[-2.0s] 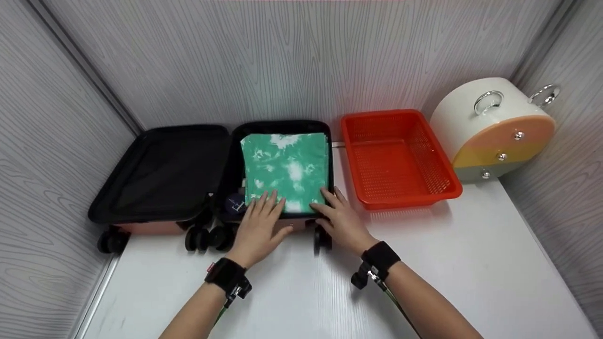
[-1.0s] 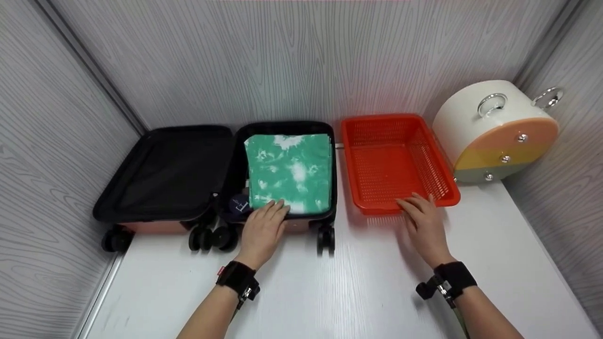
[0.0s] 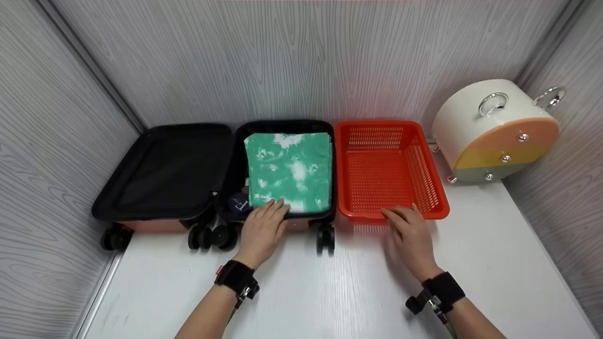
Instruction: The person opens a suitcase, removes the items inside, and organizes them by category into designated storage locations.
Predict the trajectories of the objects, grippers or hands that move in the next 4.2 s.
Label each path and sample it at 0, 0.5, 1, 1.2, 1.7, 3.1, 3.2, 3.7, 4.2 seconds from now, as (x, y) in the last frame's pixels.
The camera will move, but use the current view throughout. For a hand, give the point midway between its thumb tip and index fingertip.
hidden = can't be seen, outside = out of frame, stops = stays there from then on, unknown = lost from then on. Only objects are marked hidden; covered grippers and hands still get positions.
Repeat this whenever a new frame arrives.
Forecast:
left hand: (284, 208) (257, 185) (253, 181) (254, 177) (257, 178) (253, 171) (253, 171) (258, 175) unknown
right hand: (382, 210) (361, 188) (320, 175) (321, 175) (323, 177) (315, 168) stops

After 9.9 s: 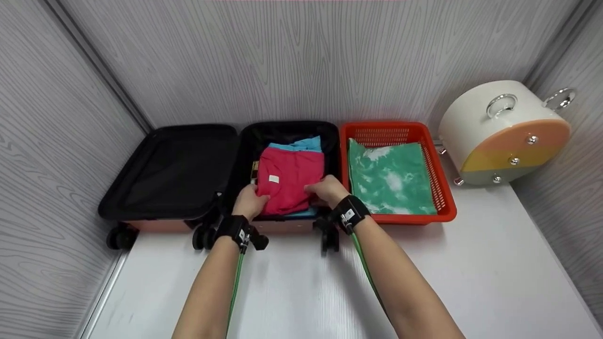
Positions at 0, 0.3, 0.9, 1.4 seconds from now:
left hand: (261, 188) (262, 188) (263, 173) unknown
right hand: (303, 186) (307, 183) (310, 168) unknown

